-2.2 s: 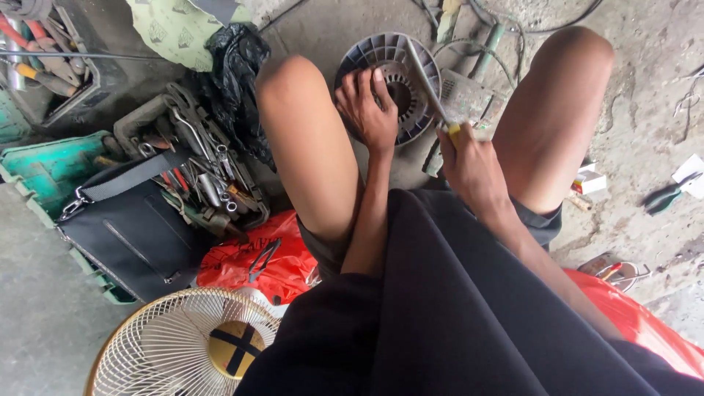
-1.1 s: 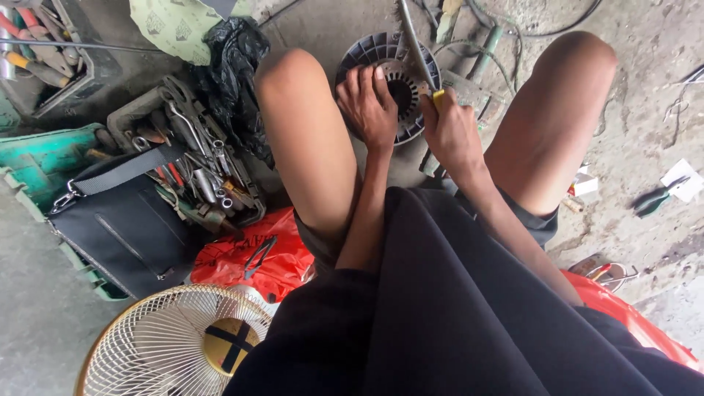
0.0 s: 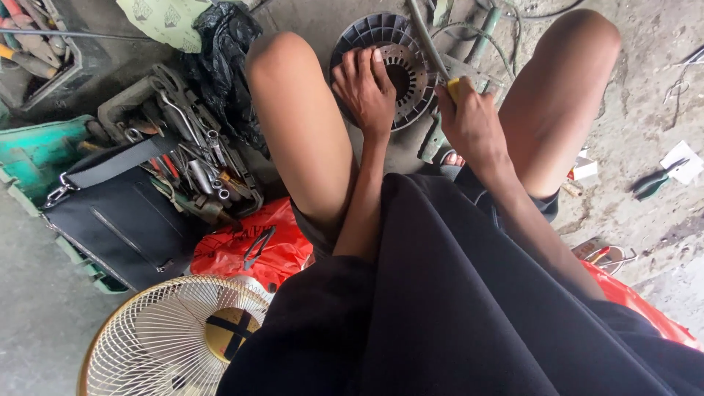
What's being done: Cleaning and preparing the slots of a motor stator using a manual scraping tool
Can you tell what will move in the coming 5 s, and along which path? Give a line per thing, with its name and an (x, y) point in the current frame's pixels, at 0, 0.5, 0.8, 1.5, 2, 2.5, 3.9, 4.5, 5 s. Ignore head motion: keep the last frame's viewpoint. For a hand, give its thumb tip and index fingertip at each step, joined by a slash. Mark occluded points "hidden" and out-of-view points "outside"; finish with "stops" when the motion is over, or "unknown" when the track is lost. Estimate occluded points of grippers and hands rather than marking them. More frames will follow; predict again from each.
wire brush with yellow handle: (437, 59) (446, 95) (439, 55) (433, 100) (426, 75) (456, 112) (433, 64) (416, 65) (420, 43)
right hand: (441, 99)/(456, 110) (448, 128)/(463, 135) (442, 85)/(455, 98) (437, 129)/(450, 134) (428, 108)/(441, 108) (462, 147)/(476, 152) (439, 99)/(455, 108) (419, 99)/(433, 105) (423, 77)/(437, 88)

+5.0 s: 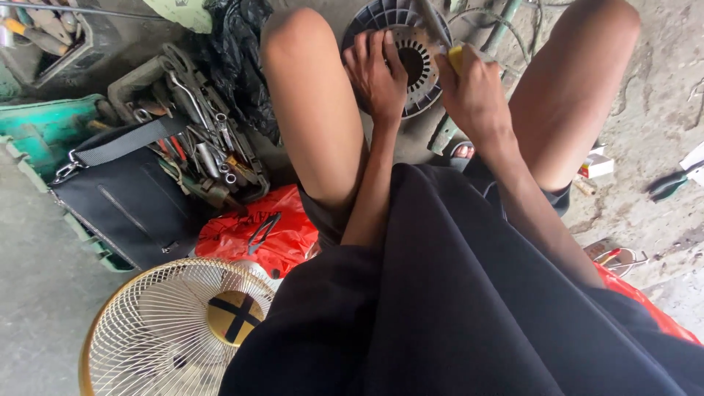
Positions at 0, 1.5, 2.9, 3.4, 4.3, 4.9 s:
wire brush with yellow handle: (441, 32) (445, 73) (437, 36) (436, 48) (435, 42) (448, 67)
left hand: (390, 41)/(388, 35) (392, 34)/(391, 31) (388, 27)/(388, 29) (388, 27)/(388, 28) (396, 32)/(396, 38) (398, 33)/(392, 32)
right hand: (442, 67)/(456, 80) (446, 110)/(462, 118) (440, 78)/(451, 82) (439, 89)/(450, 91) (437, 78)/(450, 85) (446, 108)/(458, 111)

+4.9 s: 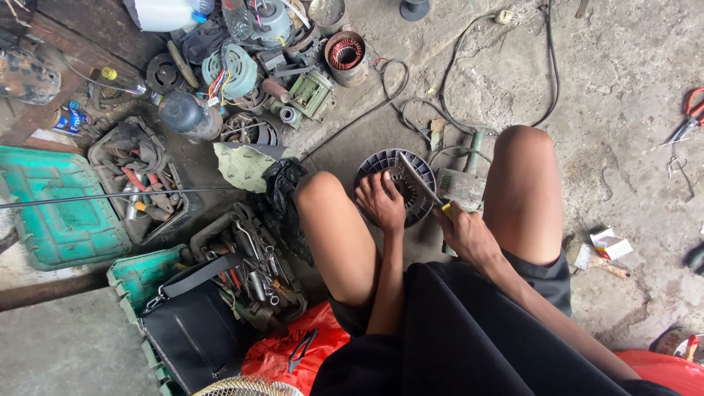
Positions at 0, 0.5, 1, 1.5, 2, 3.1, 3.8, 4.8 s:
wire brush with yellow handle: (428, 189) (434, 199) (424, 166) (418, 167) (404, 172) (432, 193) (406, 186) (446, 194)
left hand: (386, 175)/(384, 175) (392, 187)/(378, 180) (393, 190)/(381, 182) (393, 186)/(376, 184) (384, 192)/(372, 186) (390, 202)/(371, 183) (388, 203)/(372, 183) (395, 186)/(394, 171)
right hand: (434, 216)/(446, 218) (444, 223)/(459, 228) (433, 191)/(449, 196) (426, 192)/(442, 197) (414, 194)/(430, 197) (440, 213)/(456, 219) (420, 207)/(435, 205) (456, 220)/(472, 235)

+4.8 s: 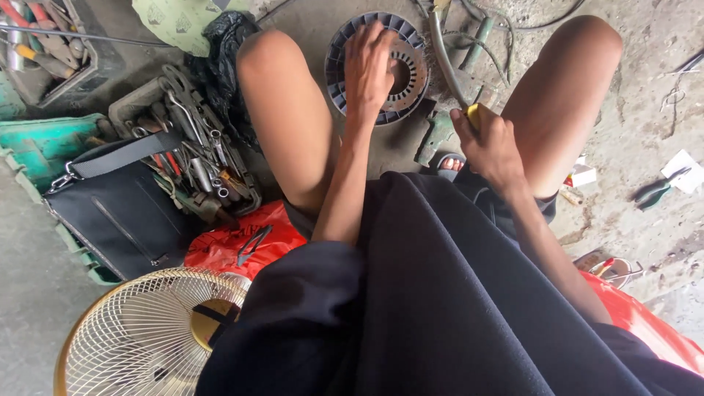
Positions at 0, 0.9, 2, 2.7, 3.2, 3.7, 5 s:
wire brush with yellow handle: (452, 80) (407, 43) (407, 62) (465, 43) (450, 43) (428, 64) (413, 79)
slotted metal motor stator: (396, 74) (385, 71) (377, 69) (384, 55) (371, 47) stops
left hand: (384, 61)/(388, 39) (381, 61)/(367, 45) (364, 73)/(351, 52) (417, 74)/(397, 66) (359, 43)/(362, 48) (323, 38)/(345, 47) (344, 16)/(352, 21)
right hand: (456, 116)/(469, 136) (407, 75)/(420, 77) (412, 94)/(422, 104) (461, 68)/(461, 96) (443, 76)/(454, 100) (429, 95)/(434, 117) (415, 108)/(416, 137)

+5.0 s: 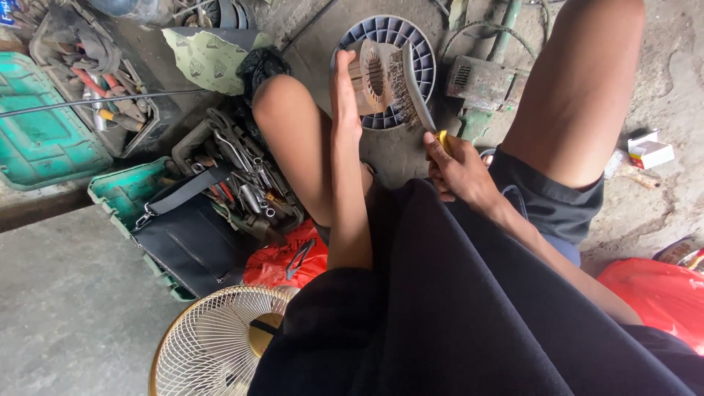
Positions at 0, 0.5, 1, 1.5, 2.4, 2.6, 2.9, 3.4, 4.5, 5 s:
wire brush with yellow handle: (421, 107) (409, 102) (413, 99) (405, 93) (398, 51) (407, 89) (422, 51) (432, 85) (471, 84) (442, 33)
slotted metal motor stator: (375, 77) (379, 79) (378, 73) (373, 73) (372, 77) (375, 79) (370, 65) (366, 79) (383, 70) (393, 76)
left hand: (347, 56)/(360, 55) (363, 44)/(376, 64) (357, 42)/(373, 66) (355, 43)/(371, 71) (353, 52)/(362, 64) (357, 52)/(365, 68) (346, 56)/(358, 62) (329, 63)/(355, 73) (372, 96)/(363, 72) (378, 65)/(389, 52)
right hand: (427, 136)/(433, 163) (412, 122)/(417, 149) (419, 128)/(424, 158) (408, 117)/(414, 149) (398, 74)/(406, 106) (408, 102)/(413, 135) (425, 81)/(431, 113) (433, 113)/(437, 143) (468, 113)/(470, 139) (395, 93)/(419, 62)

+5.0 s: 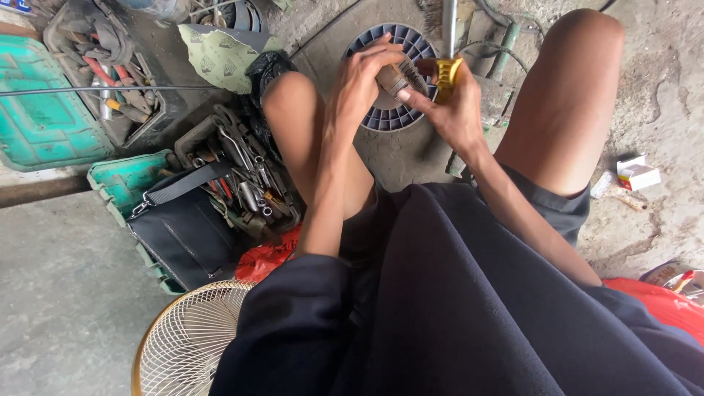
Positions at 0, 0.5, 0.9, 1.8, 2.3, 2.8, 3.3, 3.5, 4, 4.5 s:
wire brush with yellow handle: (449, 42) (462, 38) (451, 52) (446, 74) (442, 80) (428, 99) (402, 65) (401, 86) (410, 77) (393, 57)
slotted metal motor stator: (400, 79) (418, 67) (398, 68) (404, 71) (406, 75) (412, 74) (408, 81) (408, 80) (403, 76) (402, 70)
left hand: (386, 69)/(398, 56) (403, 60)/(415, 85) (418, 88)/(407, 79) (424, 86)/(409, 80) (430, 84)/(411, 77) (435, 102)/(411, 83) (430, 96)/(408, 83) (434, 97)/(405, 77) (425, 88)/(403, 75) (423, 85)/(403, 75)
right hand: (401, 94)/(425, 68) (410, 95)/(441, 80) (409, 105)/(437, 94) (450, 108)/(458, 132) (451, 117)/(469, 137) (441, 138)/(459, 148) (414, 106)/(435, 120) (410, 116)/(427, 128) (419, 108)/(437, 120) (398, 85)/(414, 91)

